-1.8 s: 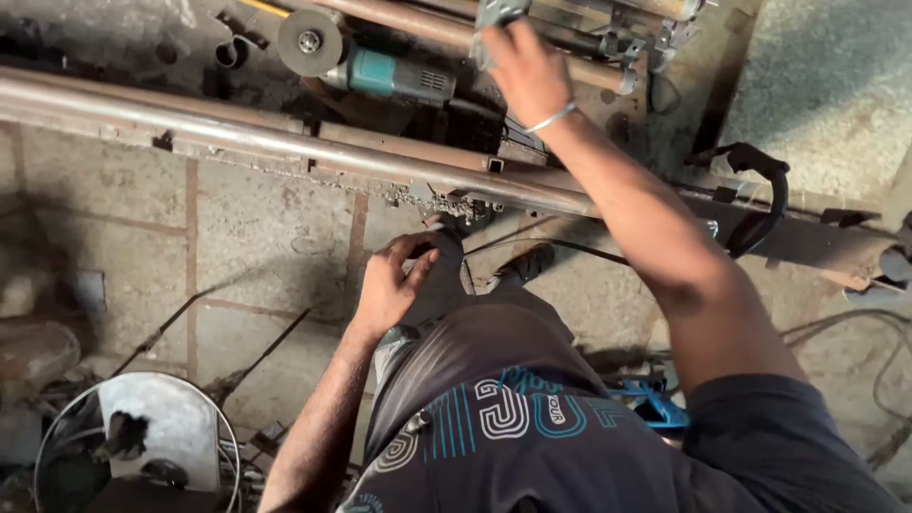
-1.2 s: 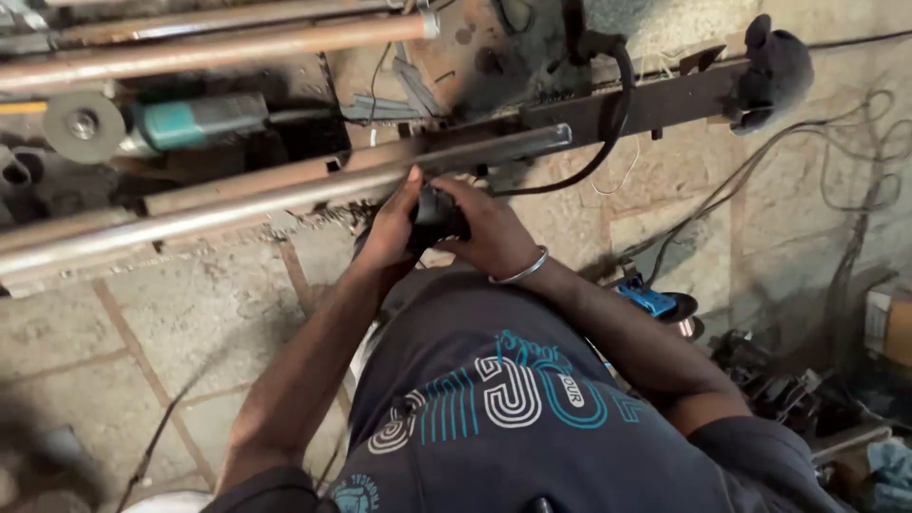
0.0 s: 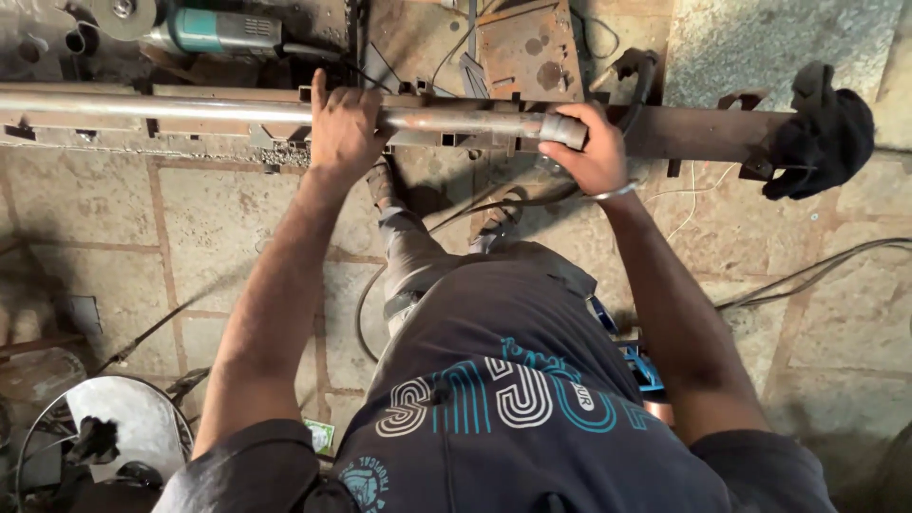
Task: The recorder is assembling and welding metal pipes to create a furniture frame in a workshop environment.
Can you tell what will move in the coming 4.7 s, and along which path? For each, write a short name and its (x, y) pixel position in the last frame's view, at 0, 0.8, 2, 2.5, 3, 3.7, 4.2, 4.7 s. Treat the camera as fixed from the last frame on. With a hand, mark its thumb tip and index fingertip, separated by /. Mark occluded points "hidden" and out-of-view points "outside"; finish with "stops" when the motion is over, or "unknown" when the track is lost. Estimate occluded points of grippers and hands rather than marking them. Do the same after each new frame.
long steel pipe: (271, 113) (261, 137) (329, 146) (326, 145) (324, 149) (291, 131) (270, 160) (273, 176)
bunch of metal clamp brackets: (563, 130) (523, 147) (504, 195) (501, 198) (510, 206) (405, 166) (444, 184) (400, 168)
short metal ring collar: (78, 40) (78, 40) (78, 40) (78, 40) (78, 40) (78, 40) (78, 40) (173, 94)
left hand: (385, 126)/(376, 98) (375, 160)/(351, 138) (392, 175)/(389, 157) (405, 169)/(403, 162) (413, 186)/(412, 171) (412, 149)/(410, 126) (369, 154)/(352, 141) (170, 71)/(158, 62)
right hand: (545, 145)/(564, 112) (508, 189)/(531, 108) (557, 215)/(568, 170) (568, 207)/(591, 173) (561, 204)/(584, 171) (461, 180)/(465, 132) (532, 200)/(547, 162) (535, 209)/(570, 158)

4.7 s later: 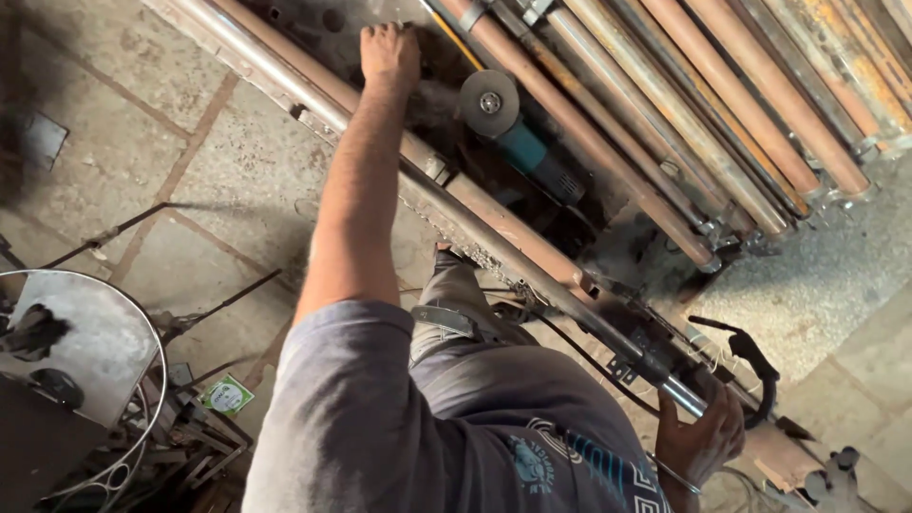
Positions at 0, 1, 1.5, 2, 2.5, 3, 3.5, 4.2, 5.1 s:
long steel pipe: (449, 207) (486, 222) (503, 201) (489, 192) (483, 189) (497, 213) (493, 224) (439, 216) (418, 185)
bunch of metal clamp brackets: (640, 359) (640, 359) (640, 359) (640, 359) (640, 359) (640, 359) (612, 340) (599, 366) (556, 293)
short metal ring collar: (478, 149) (651, 409) (723, 394) (681, 358) (696, 383) (655, 361) hidden hidden hidden
left hand: (407, 46)/(403, 32) (653, 435)/(671, 350) (539, 242)/(566, 219) (531, 248)/(541, 229) (538, 256)/(551, 240) (534, 269)/(548, 252) (551, 286)/(555, 273) (506, 281)/(528, 272) (424, 219)/(444, 177)
right hand: (658, 394)/(718, 383) (619, 424)/(644, 388) (700, 394)/(720, 380) (671, 366)/(704, 349) (676, 387)/(706, 375) (641, 369)/(666, 351) (594, 341)/(620, 323) (604, 379)/(625, 356) (551, 320)/(576, 298)

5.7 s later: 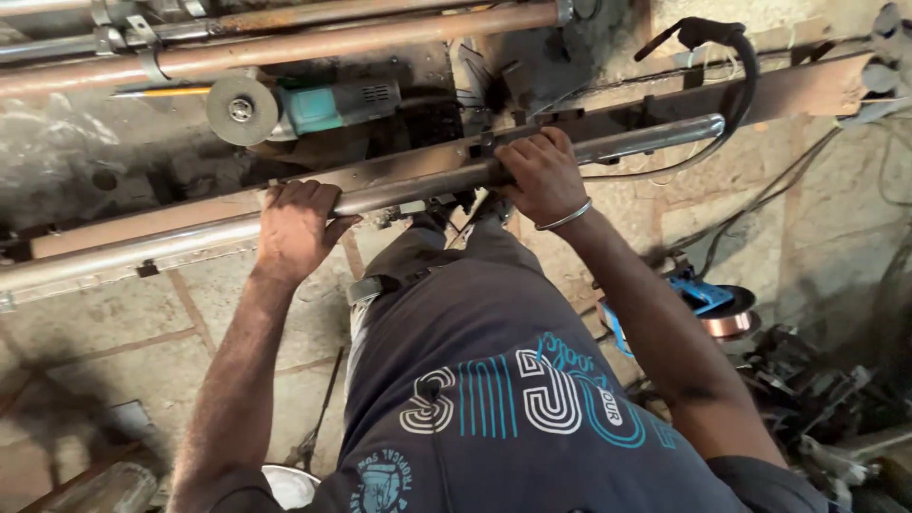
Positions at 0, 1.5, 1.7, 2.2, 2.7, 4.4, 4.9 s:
long steel pipe: (363, 201) (328, 221) (288, 229) (380, 247) (380, 247) (406, 238) (491, 241)
left hand: (359, 221)/(334, 202) (298, 254)/(258, 212) (224, 220)/(163, 191) (151, 155)/(124, 134) (324, 246)/(306, 233) (161, 274)/(142, 268) unknown
right hand: (503, 190)/(501, 153) (561, 193)/(564, 152) (563, 213)/(581, 167) (597, 252)/(620, 219) (626, 233)/(642, 208) (680, 196)/(688, 161) (715, 219)/(725, 177)

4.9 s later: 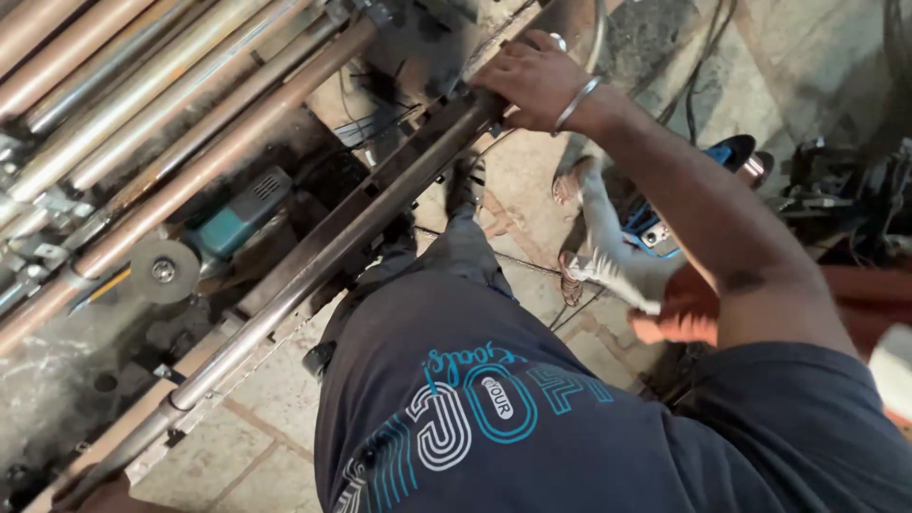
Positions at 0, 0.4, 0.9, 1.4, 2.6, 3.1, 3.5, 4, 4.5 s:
long steel pipe: (292, 292) (279, 299) (278, 288) (275, 294) (309, 274) (309, 263) (272, 291) (254, 304) (253, 302)
right hand: (504, 129)/(476, 85) (518, 88)/(504, 64) (518, 79)/(512, 67) (515, 73)/(509, 70) (524, 80)/(540, 49) (532, 73)/(556, 44) (459, 126)/(459, 93) (407, 157)/(398, 137) (388, 176)/(376, 151)

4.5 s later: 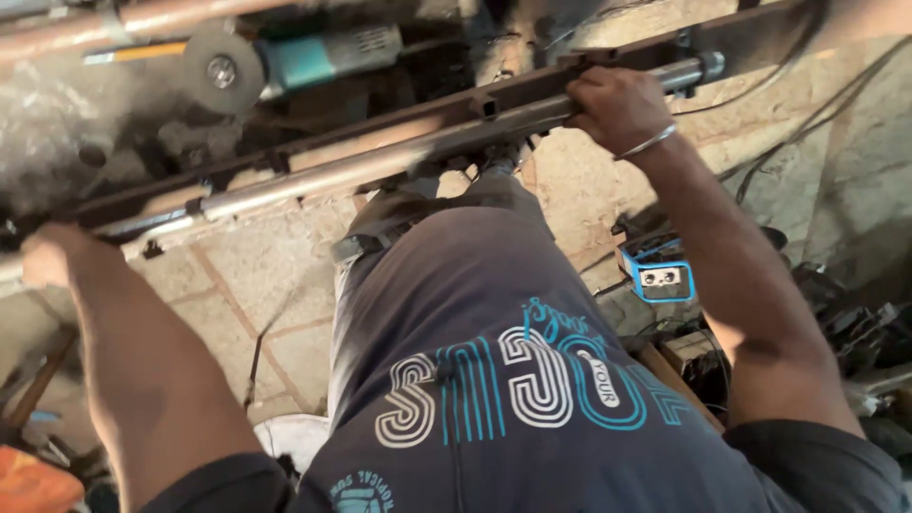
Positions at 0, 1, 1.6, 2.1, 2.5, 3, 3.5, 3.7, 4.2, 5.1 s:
long steel pipe: (349, 171) (420, 182) (608, 152) (681, 134) (664, 114) (492, 143) (314, 189) (314, 189) (314, 189) (150, 194)
short metal ring collar: (708, 66) (715, 83) (741, 61) (757, 59) (770, 58) (793, 43) (734, 19) stops
left hand: outside/(3, 213) (42, 245)/(38, 261) (656, 131)/(671, 86) (778, 75)/(787, 33) (776, 76)/(783, 34) (635, 124)/(618, 77) (297, 260)/(262, 249) (259, 274)/(226, 263) (146, 254)/(109, 242) (41, 258)/(10, 247)
right hand: (567, 124)/(572, 93) (707, 103)/(752, 86) (743, 80)/(783, 58) (750, 74)/(783, 50) (750, 72)/(779, 53) (740, 65)/(763, 49) (557, 154)/(570, 128) (528, 142)/(538, 117) (371, 221)/(371, 197) (296, 168)/(278, 138)

